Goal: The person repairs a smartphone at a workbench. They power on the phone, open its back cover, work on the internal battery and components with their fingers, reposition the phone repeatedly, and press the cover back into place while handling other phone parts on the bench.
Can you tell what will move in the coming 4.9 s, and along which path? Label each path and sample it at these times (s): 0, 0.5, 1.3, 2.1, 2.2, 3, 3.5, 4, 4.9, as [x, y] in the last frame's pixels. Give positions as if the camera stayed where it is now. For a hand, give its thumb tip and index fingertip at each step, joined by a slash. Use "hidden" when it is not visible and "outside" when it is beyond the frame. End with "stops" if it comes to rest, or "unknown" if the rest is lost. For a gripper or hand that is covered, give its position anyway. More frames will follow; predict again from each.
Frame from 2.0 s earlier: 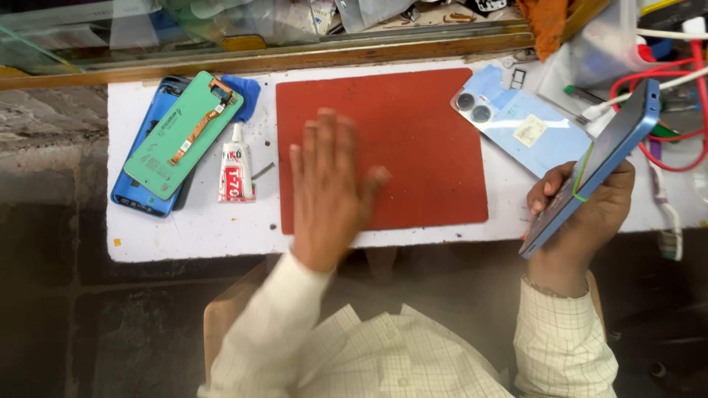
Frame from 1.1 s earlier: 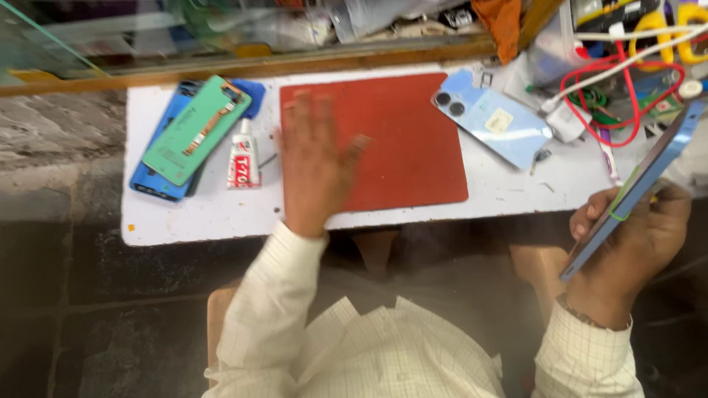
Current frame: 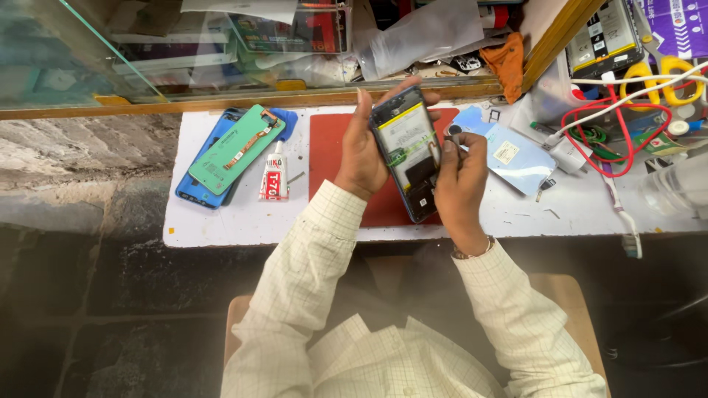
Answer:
blue backless smartphone with green rubber band: [410, 154] [401, 148] [395, 150] [392, 139] [393, 150] [391, 151] [387, 131] stops
small thin metal blade: [455, 138] [421, 106] [389, 100] hidden hidden hidden hidden hidden hidden
left hand: [358, 100]/[412, 87] [345, 98]/[403, 86] [352, 105]/[398, 85] [352, 107]/[399, 84] [353, 109]/[396, 86] [351, 108]/[397, 86] [353, 111]/[400, 91] [355, 114]/[404, 96] [354, 119]/[402, 96]
right hand: [448, 147]/[452, 143] [423, 113]/[422, 102] [386, 113]/[388, 105] [380, 119]/[384, 111] [386, 117]/[389, 111] [384, 110]/[386, 104] [390, 117]/[393, 123] [389, 123]/[392, 121] [393, 130]/[399, 130]

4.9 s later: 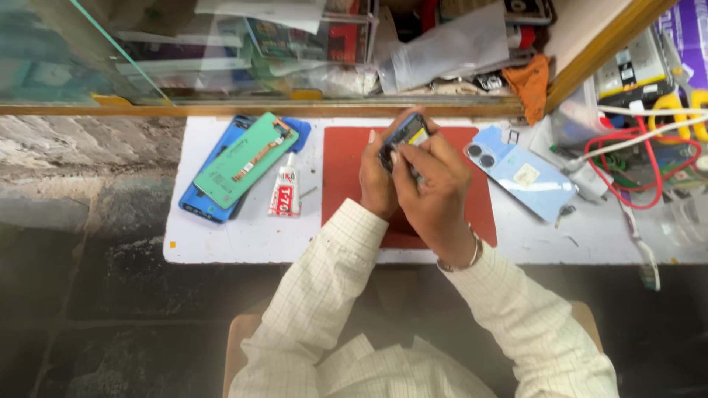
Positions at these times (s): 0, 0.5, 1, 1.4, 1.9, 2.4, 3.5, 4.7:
blue backless smartphone with green rubber band: [408, 142] [408, 148] [420, 176] [410, 166] [422, 179] [409, 172] [424, 181] [457, 196]
small thin metal blade: hidden hidden [426, 125] [426, 126] [428, 127] hidden [431, 127] [517, 156]
left hand: [372, 131]/[420, 110] [375, 133]/[422, 113] [374, 135]/[415, 113] [377, 135]/[420, 115] [375, 140]/[416, 117] [373, 137]/[419, 116] [378, 140]/[420, 118] [397, 166]/[403, 148]
right hand: [412, 144]/[418, 145] [407, 145]/[408, 138] [420, 152]/[427, 156] [411, 145]/[413, 145] [422, 150]/[425, 147] [417, 141]/[419, 136] [422, 149]/[426, 158] [514, 167]/[518, 163]

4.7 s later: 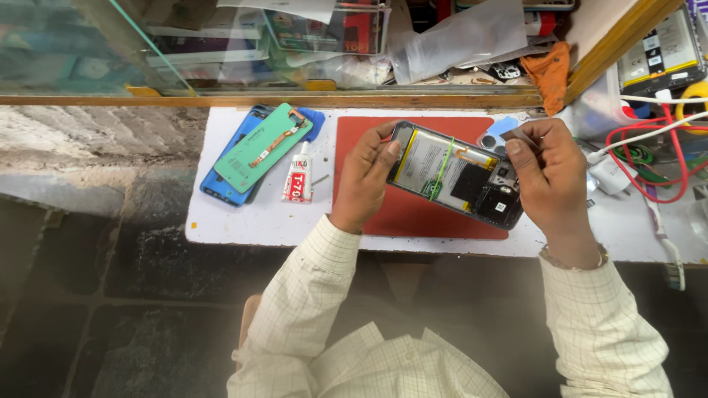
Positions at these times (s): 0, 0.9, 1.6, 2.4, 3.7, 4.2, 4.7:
blue backless smartphone with green rubber band: [455, 175] [520, 234] [439, 164] [438, 157] stops
small thin metal blade: [515, 136] [628, 144] [441, 164] [400, 165] stops
left hand: [395, 144]/[403, 127] [338, 228]/[376, 157] [408, 174]/[410, 159] [407, 182]/[411, 168] stops
right hand: [513, 147]/[517, 142] [626, 159]/[629, 152] [443, 173]/[446, 163] [399, 170]/[400, 160] [398, 168]/[399, 162] [399, 173]/[396, 165] [400, 167]/[400, 159]

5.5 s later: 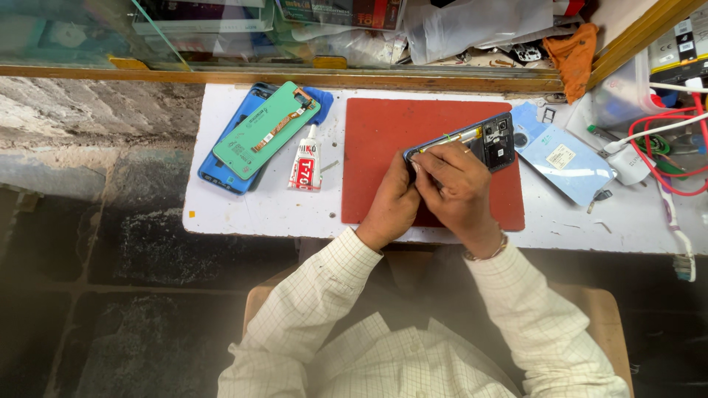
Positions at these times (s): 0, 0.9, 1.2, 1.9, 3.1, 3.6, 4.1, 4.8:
blue backless smartphone with green rubber band: [459, 145] [461, 144] [459, 142] [470, 164] stops
small thin metal blade: [414, 158] [417, 157] [420, 152] [543, 138] stops
left hand: [421, 176]/[428, 159] [421, 174]/[428, 161] [423, 168]/[429, 157] [416, 161]/[420, 142] [393, 136]/[393, 134] [402, 151]/[396, 150] [397, 149]/[399, 147] [400, 148]/[392, 136]
right hand: [419, 162]/[418, 154] [422, 162]/[421, 154] [424, 156]/[427, 152] [532, 136]/[534, 135] [534, 137]/[539, 137] stops

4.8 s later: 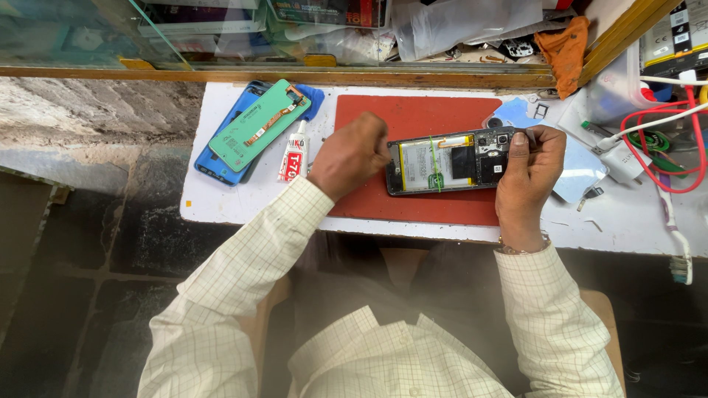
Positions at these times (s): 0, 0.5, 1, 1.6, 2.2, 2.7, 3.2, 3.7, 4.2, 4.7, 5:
blue backless smartphone with green rubber band: [454, 161] [455, 162] [454, 161] [454, 162] [455, 161] [437, 158] [433, 147] [432, 143] stops
small thin metal blade: [531, 137] [534, 139] [536, 143] [538, 144] [540, 140] [528, 133] [410, 149] [391, 157] [390, 155] [385, 160] [387, 154]
left hand: [386, 145]/[378, 134] [382, 151]/[392, 146] [384, 145]/[391, 140] [387, 146]/[393, 146] [401, 141]/[399, 141] [406, 168]/[409, 155] [400, 177]/[404, 153] [399, 176]/[406, 153] [398, 172]/[404, 155] [399, 179]/[406, 157] [398, 171]/[405, 156]
right hand: [520, 135]/[526, 134] [523, 138]/[531, 136] [525, 141]/[532, 137] [527, 143]/[534, 140] [530, 140]/[535, 140] [520, 133]/[527, 131] [412, 154]/[418, 146] [392, 158]/[394, 153] [393, 157]/[397, 149] [392, 169]/[388, 161] [389, 157]/[391, 150]

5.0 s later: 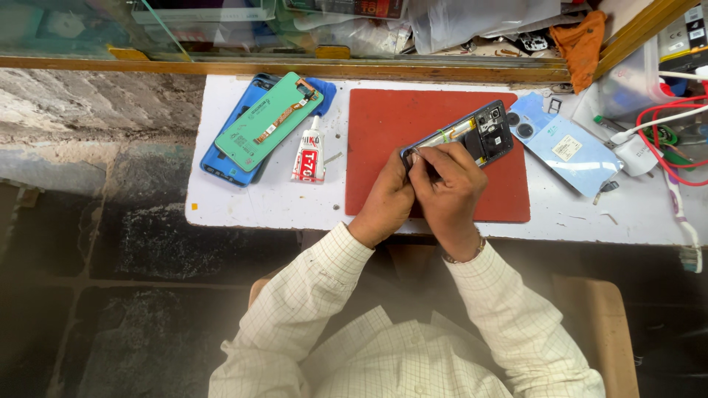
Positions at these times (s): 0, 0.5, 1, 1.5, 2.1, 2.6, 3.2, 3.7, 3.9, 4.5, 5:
small thin metal blade: [415, 154] [415, 156] [416, 157] [413, 157] [434, 148] [434, 146] [441, 138] hidden hidden hidden hidden
right hand: [416, 157]/[420, 150] [420, 157]/[423, 151] [416, 160]/[421, 154] [416, 160]/[420, 153] [438, 153]/[440, 142] [434, 152]/[437, 143] [437, 148]/[438, 142] [436, 152]/[436, 148] [421, 161]/[423, 156] [432, 156]/[433, 152] [423, 161]/[426, 154]

